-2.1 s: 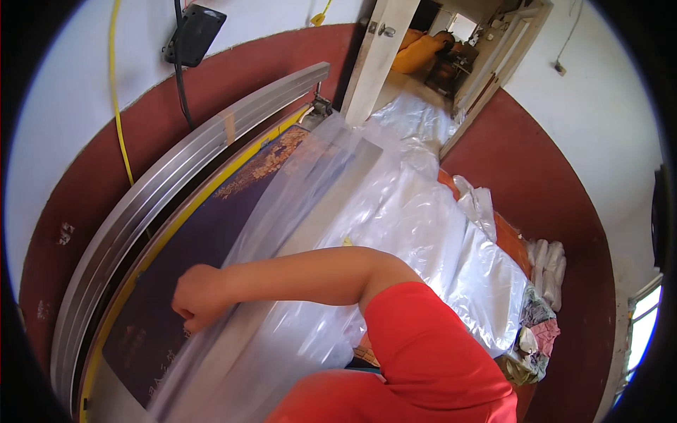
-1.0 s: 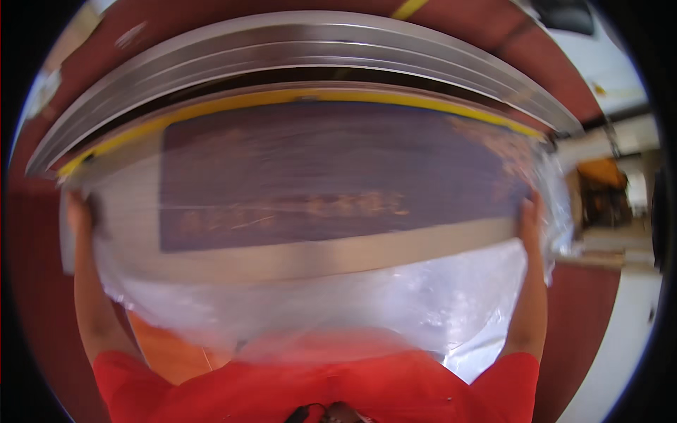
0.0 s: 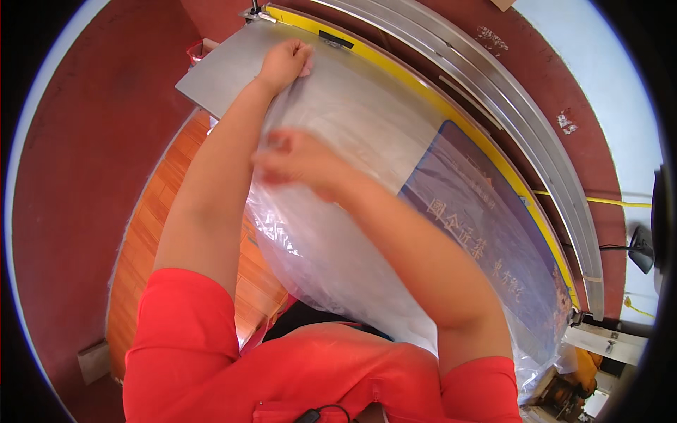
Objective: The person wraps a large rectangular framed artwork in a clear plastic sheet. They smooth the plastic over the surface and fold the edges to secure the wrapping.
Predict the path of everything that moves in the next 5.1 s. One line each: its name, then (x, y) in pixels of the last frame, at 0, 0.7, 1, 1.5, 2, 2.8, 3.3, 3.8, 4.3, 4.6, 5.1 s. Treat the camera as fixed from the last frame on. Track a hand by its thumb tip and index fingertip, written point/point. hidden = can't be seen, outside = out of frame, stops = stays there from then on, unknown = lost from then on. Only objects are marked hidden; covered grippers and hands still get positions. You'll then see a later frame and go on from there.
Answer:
large clear plastic sheet: (365, 233) (377, 240) (374, 240) (376, 236) (376, 254) (442, 289) (459, 296) (445, 281) (460, 285) (458, 264) (445, 247)
left hand: (311, 48)/(311, 56) (305, 46)/(302, 57) (306, 49)/(303, 57) (309, 48)/(307, 58) (317, 46)/(311, 57) (287, 43)/(281, 43) (254, 45)/(243, 49) (237, 49)/(227, 53) (168, 60)/(183, 54) (218, 32)/(224, 34) (312, 24)/(297, 35)
right hand: (266, 161)/(272, 148) (325, 288)/(323, 276) (299, 256)/(311, 229) (471, 269)/(465, 258) (341, 292)/(348, 281) (524, 400)/(526, 396) (538, 344)/(556, 335) (534, 286)/(554, 273) (545, 257)/(550, 256) (558, 273)/(551, 275) (563, 257)/(559, 266)

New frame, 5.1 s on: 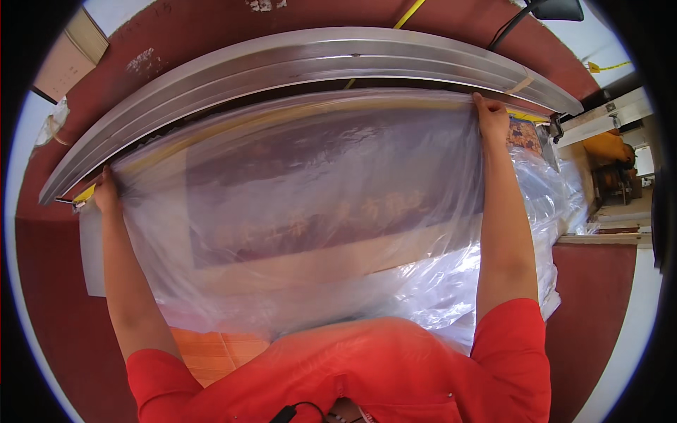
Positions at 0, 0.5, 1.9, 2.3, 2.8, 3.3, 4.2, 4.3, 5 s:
large clear plastic sheet: (317, 222) (309, 226) (301, 263) (304, 266) (293, 251) (290, 257) (281, 249) (283, 242) (304, 228)
left hand: (104, 167)/(109, 179) (102, 174)/(110, 174) (98, 249)/(95, 254) (108, 234)/(106, 239) (110, 235)/(109, 239) (104, 261)/(103, 265) (97, 198)/(102, 202) (102, 183)/(106, 187) (113, 167)/(120, 173)
right hand: (477, 96)/(483, 108) (489, 99)/(485, 105) (374, 224)/(369, 178) (427, 204)/(435, 195) (414, 111)/(421, 112) (380, 178)/(393, 158) (444, 100)/(449, 105) (451, 94)/(456, 101) (467, 103)/(456, 107)

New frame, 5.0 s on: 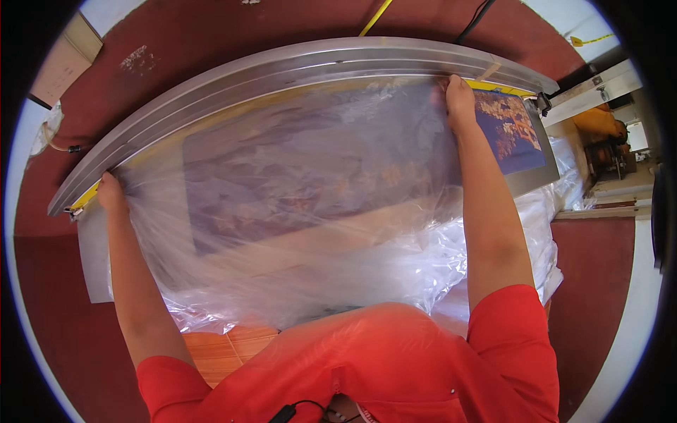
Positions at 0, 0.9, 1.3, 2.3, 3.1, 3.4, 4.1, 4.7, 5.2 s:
large clear plastic sheet: (301, 211) (279, 306) (305, 301) (421, 214) (403, 227) (401, 237) (397, 221) (440, 231) (456, 258)
left hand: (106, 173)/(113, 179) (142, 254)/(132, 244) (53, 283)/(59, 273) (101, 219)/(98, 222) (95, 227)/(88, 222) unknown
right hand: (451, 78)/(440, 83) (281, 223)/(290, 224) (422, 284)/(425, 282) (545, 163)/(556, 156) (471, 232)/(483, 223) (490, 280)/(496, 278) (476, 242)/(488, 232) (476, 276)/(474, 270) (499, 300)/(510, 279)

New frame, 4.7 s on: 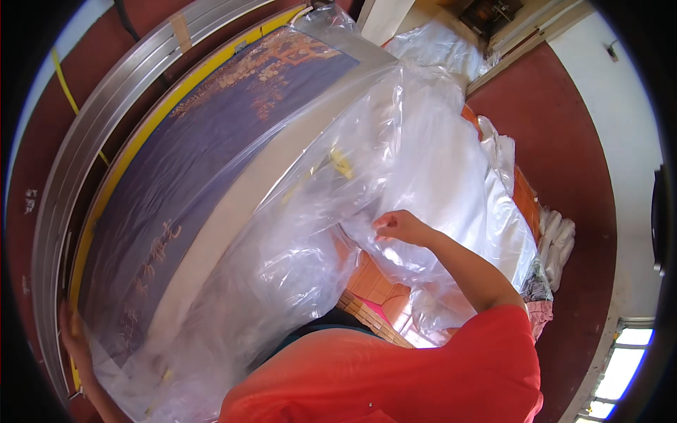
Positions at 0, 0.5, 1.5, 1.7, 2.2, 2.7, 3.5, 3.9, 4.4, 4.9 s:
large clear plastic sheet: (280, 233) (272, 273) (302, 254) (267, 291) (183, 324) (161, 345) (161, 347) (161, 353) (150, 344) (177, 320)
left hand: (72, 316)/(64, 303) (342, 314)/(339, 303) (376, 332)/(377, 309) (192, 363)/(201, 353) unknown
right hand: (382, 233)/(377, 227) (377, 278)/(372, 246) (378, 309)/(375, 294) (403, 323)/(390, 299) (553, 111)/(577, 89) (174, 221)/(149, 190) (186, 147)/(198, 146) (167, 163)/(178, 159) (335, 60)/(339, 60) (316, 105)/(314, 70)

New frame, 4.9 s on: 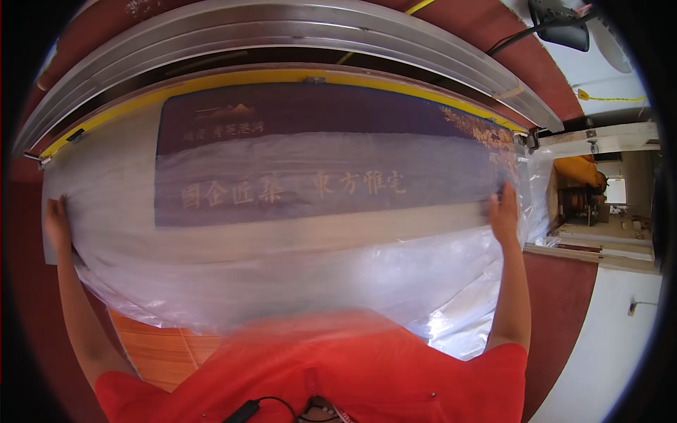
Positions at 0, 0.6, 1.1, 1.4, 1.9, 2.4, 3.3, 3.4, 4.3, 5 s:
large clear plastic sheet: (301, 238) (302, 244) (290, 209) (286, 201) (281, 201) (268, 209) (291, 241) (291, 240) (236, 229) (252, 211)
left hand: (59, 198)/(57, 205) (29, 272)/(35, 256) (65, 129)/(66, 135) (79, 116)/(71, 135) (64, 135)/(73, 139) (44, 189)/(45, 193) (71, 232)/(68, 240) (71, 232)/(69, 241) (45, 204)/(51, 203) (84, 122)/(89, 130)
right hand: (491, 200)/(507, 182) (419, 138)/(424, 138) (463, 106)/(464, 114) (455, 93)/(459, 104) (470, 100)/(464, 105) (407, 100)/(400, 102) (401, 166)/(423, 130) (404, 165)/(429, 130) (440, 99)/(440, 109) (471, 99)/(460, 105)

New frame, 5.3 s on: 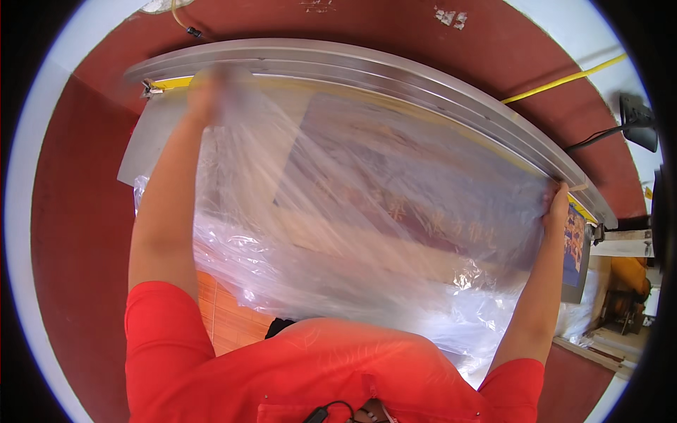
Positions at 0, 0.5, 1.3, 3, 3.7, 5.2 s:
large clear plastic sheet: (365, 217) (354, 230) (427, 279) (335, 272) (412, 268) (402, 289)
left hand: (217, 72)/(228, 79) (176, 161)/(174, 167) outside outside (165, 112)/(160, 110) (170, 117)/(164, 110)
right hand: (561, 182)/(551, 185) (577, 211)/(579, 213) (619, 310)/(635, 298) (436, 343)/(396, 352) (561, 284)/(573, 272) (593, 350)/(593, 347)

